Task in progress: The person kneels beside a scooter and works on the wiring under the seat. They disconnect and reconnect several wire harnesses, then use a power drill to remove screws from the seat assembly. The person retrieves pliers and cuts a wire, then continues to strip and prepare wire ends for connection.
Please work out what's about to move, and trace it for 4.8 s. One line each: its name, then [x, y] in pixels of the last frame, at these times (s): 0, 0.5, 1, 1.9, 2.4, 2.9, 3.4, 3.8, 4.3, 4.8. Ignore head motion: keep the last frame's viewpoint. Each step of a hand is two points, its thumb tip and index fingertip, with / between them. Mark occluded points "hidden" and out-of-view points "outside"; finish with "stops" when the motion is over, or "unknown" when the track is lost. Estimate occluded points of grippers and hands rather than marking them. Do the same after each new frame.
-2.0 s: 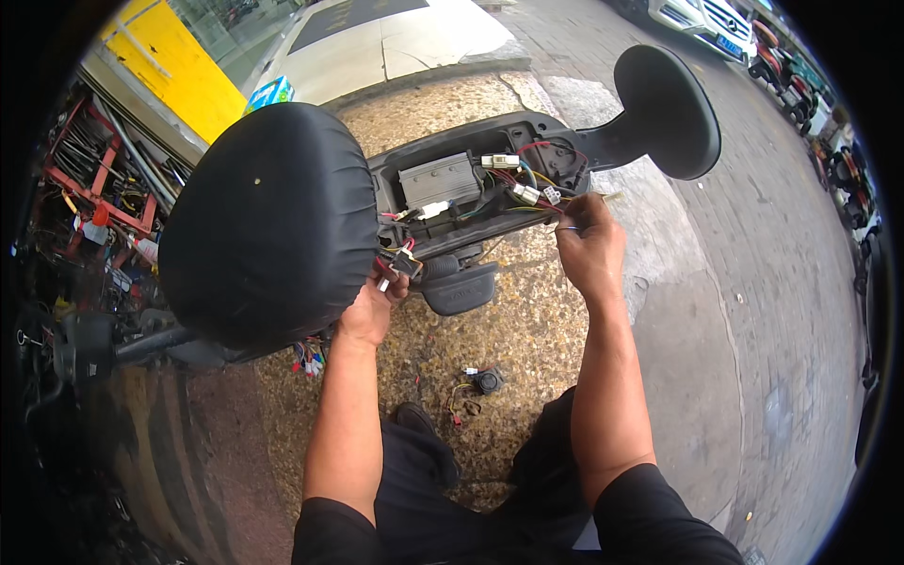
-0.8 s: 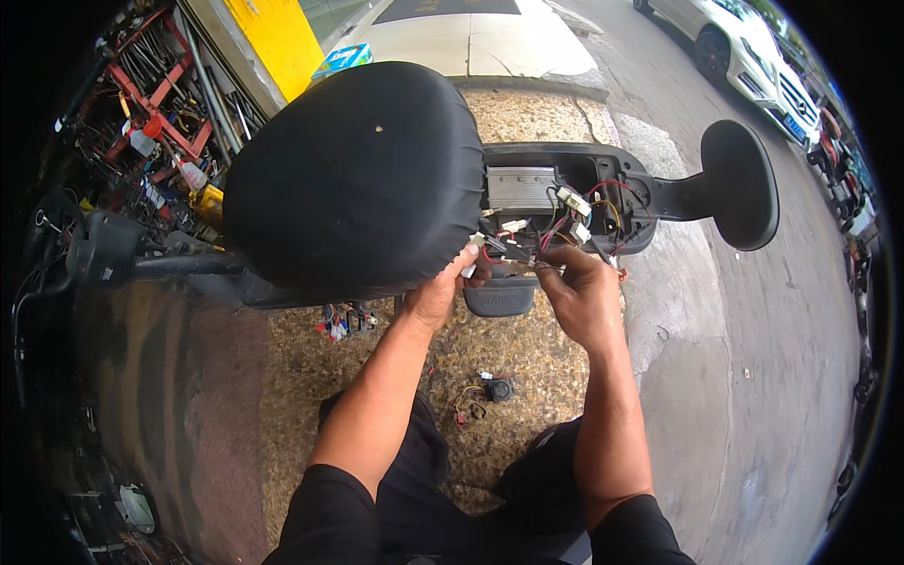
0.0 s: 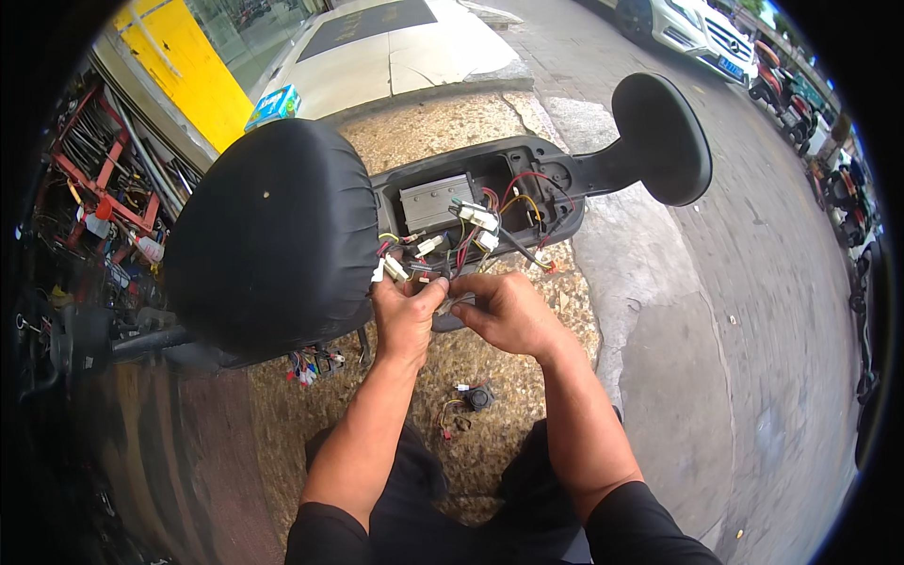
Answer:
multicolored controller wire bundle with white plugs: [473, 233] [482, 226] [500, 229] [509, 216] [487, 234] [484, 231] [477, 230] stops
left hand: [440, 278]/[417, 245] [425, 279]/[397, 255] [403, 291]/[397, 278] [500, 207]/[454, 184] [488, 251]/[472, 229] [484, 256]/[481, 213] [479, 249]/[465, 224] [478, 248]/[466, 219] [473, 248]/[463, 216] [465, 252]/[460, 212]
right hand: [462, 309]/[455, 287] [488, 302]/[494, 285] [570, 269]/[551, 284] [581, 232]/[561, 243] [563, 249]/[549, 252] [517, 234]/[516, 234] [516, 253]/[513, 255] [507, 252]/[504, 254] [511, 253]/[506, 255] [502, 255]/[497, 252]

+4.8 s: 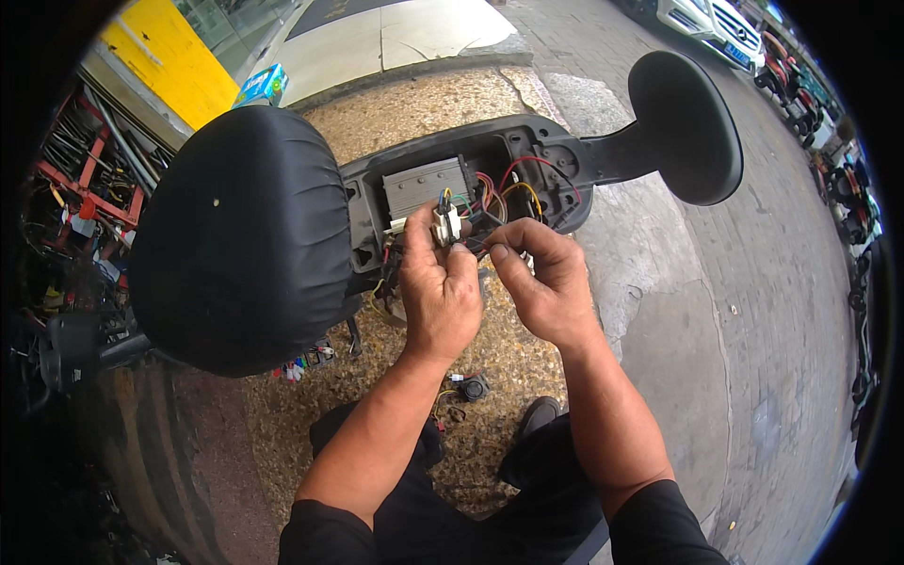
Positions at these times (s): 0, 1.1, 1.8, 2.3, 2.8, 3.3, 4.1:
left hand: [455, 248]/[450, 202] [463, 241]/[465, 197] [464, 240]/[467, 193] [469, 237]/[468, 189] [465, 234]/[466, 190] [462, 232]/[459, 187] [470, 238]/[462, 210]

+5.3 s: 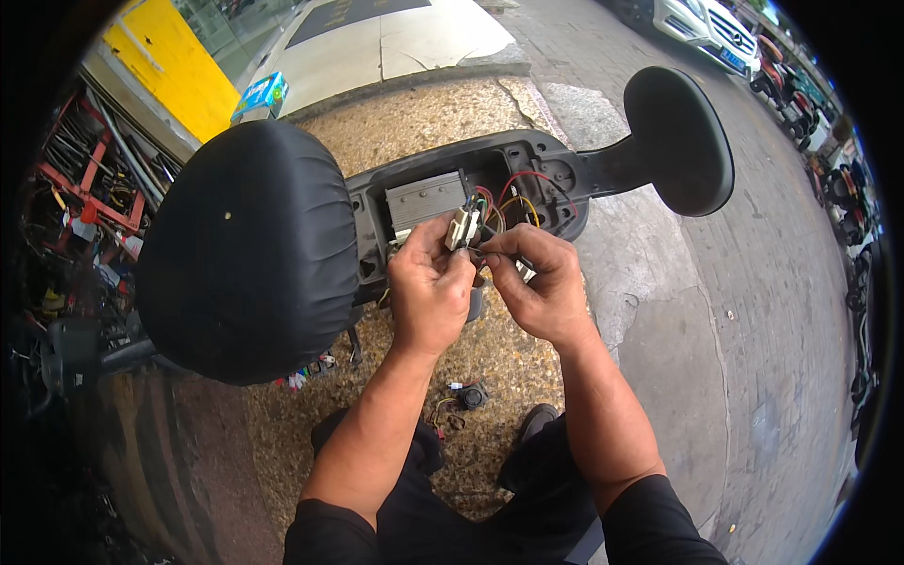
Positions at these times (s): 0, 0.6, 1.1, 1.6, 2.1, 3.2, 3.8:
left hand: [465, 252]/[466, 216] [465, 251]/[469, 216] [464, 247]/[463, 212] [464, 248]/[467, 215] [465, 250]/[469, 216] [472, 246]/[474, 215] [479, 238]/[476, 230]

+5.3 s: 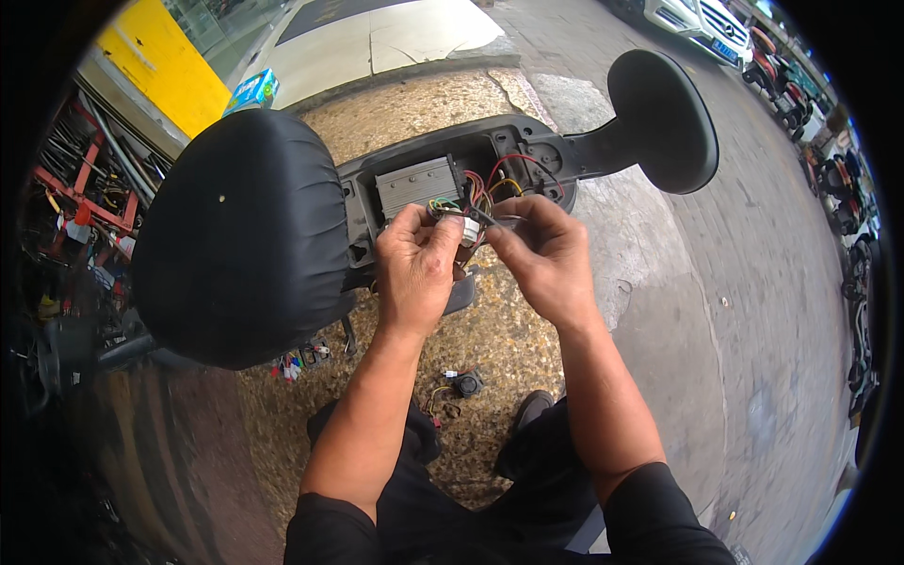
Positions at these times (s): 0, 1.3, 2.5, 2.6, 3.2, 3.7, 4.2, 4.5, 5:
left hand: [456, 218]/[458, 224] [419, 261]/[422, 258] [452, 250]/[458, 227] [453, 248]/[459, 228] [459, 319]/[463, 291] [447, 319]/[452, 308] [435, 246]/[447, 218] [435, 247]/[444, 221] [440, 255]/[446, 229]
right hand: [490, 233]/[496, 221] [483, 241]/[477, 232] [475, 259]/[472, 242] [475, 259]/[472, 243] [476, 250]/[476, 231] [477, 247]/[478, 226] [485, 251]/[479, 221] [484, 253]/[470, 217] [471, 263]/[469, 238]

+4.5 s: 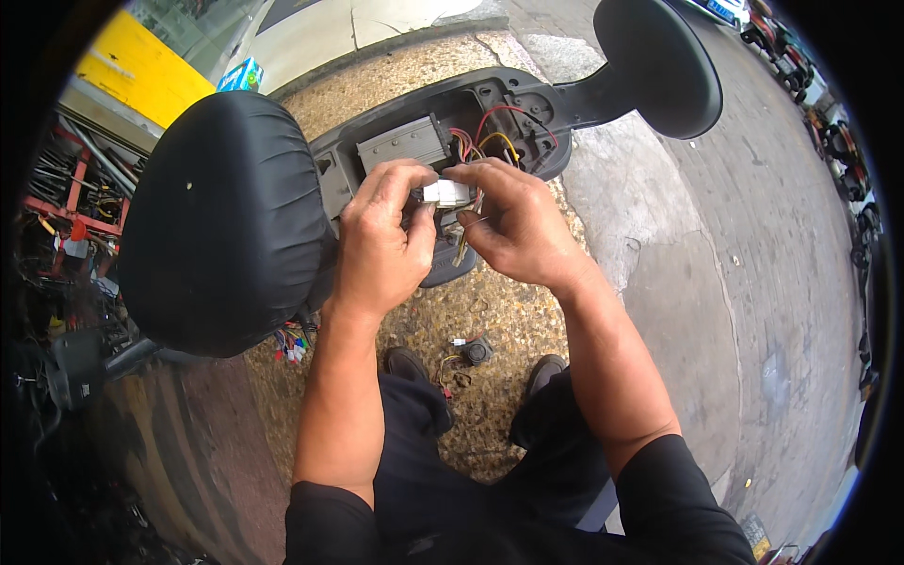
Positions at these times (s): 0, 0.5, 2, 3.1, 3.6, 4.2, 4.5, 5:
multicolored controller wire bundle with white plugs: [455, 188] [452, 194] [505, 149] [460, 177] [521, 141] [518, 134] stops
black-sleeved scooter wire harness with white connectors: hidden hidden [405, 253] [388, 244] [393, 246] [412, 230] [412, 215] [426, 238]
left hand: [421, 208]/[427, 180] [427, 217]/[432, 188] [403, 290]/[398, 276] [404, 243]/[396, 220] [410, 256]/[398, 225] [401, 211]/[396, 187] [417, 210]/[391, 177] [420, 226]/[429, 214]
right hand: [475, 211]/[455, 173] [462, 223]/[458, 197] [573, 123]/[561, 139] [464, 250]/[445, 217] [563, 122]/[549, 132] [595, 117]/[572, 127] [594, 115]/[570, 124] [589, 118]/[562, 123]

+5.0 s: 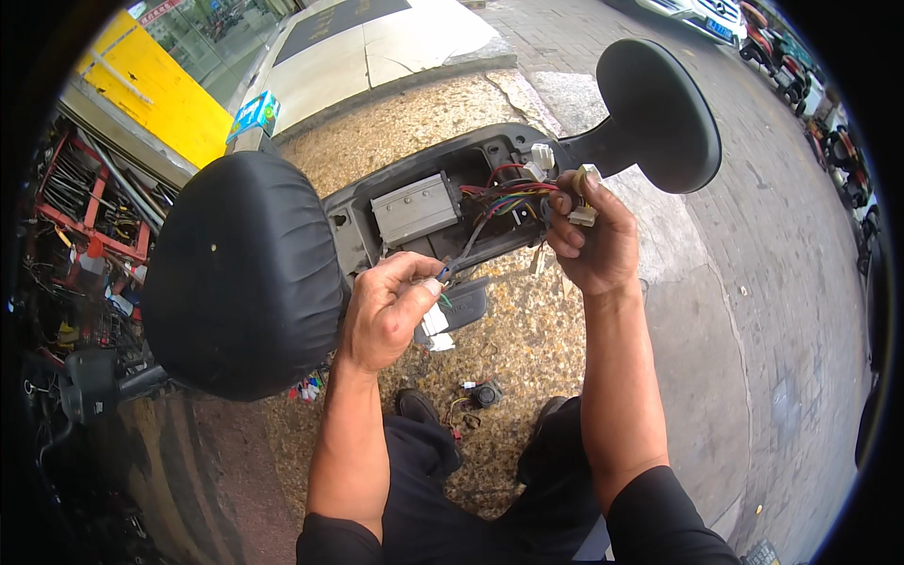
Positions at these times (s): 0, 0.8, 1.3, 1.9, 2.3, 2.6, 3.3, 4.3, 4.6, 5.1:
multicolored controller wire bundle with white plugs: [525, 192] [521, 204] [517, 202] [515, 207] [526, 205] [526, 207] [483, 204] [464, 232] [457, 232] [459, 221]
black-sleeved scooter wire harness with white connectors: [436, 297] [437, 286] [397, 304] [421, 286] [406, 264] [403, 266] [400, 260] [387, 251] [389, 233] [391, 233]
left hand: [431, 287]/[439, 274] [418, 285]/[428, 263] [503, 329]/[511, 309] [500, 331]/[489, 311] [404, 299]/[387, 276] [401, 305]/[385, 275] [405, 292]/[386, 272] [396, 274]/[368, 247] [401, 258]/[352, 231] [402, 249]/[371, 232]
right hand: [592, 177]/[567, 183] [572, 192]/[560, 197] [565, 193]/[550, 189] [559, 194]/[550, 203] [577, 185]/[567, 203] [574, 181]/[565, 203] [471, 243]/[457, 210] [451, 285]/[436, 262] [442, 284]/[429, 264] [435, 254]/[434, 248]

